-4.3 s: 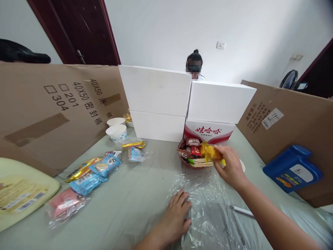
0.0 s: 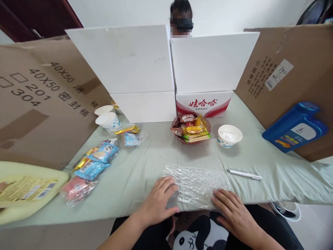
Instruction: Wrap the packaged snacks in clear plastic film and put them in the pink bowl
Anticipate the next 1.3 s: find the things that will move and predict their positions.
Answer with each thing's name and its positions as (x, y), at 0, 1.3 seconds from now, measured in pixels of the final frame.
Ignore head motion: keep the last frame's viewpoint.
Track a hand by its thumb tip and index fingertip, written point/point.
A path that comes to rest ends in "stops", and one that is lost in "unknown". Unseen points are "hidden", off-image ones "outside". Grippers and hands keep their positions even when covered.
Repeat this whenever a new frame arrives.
left hand: (176, 203)/(177, 186) (170, 174)/(171, 171)
right hand: (220, 213)/(212, 199) (220, 183)/(219, 175)

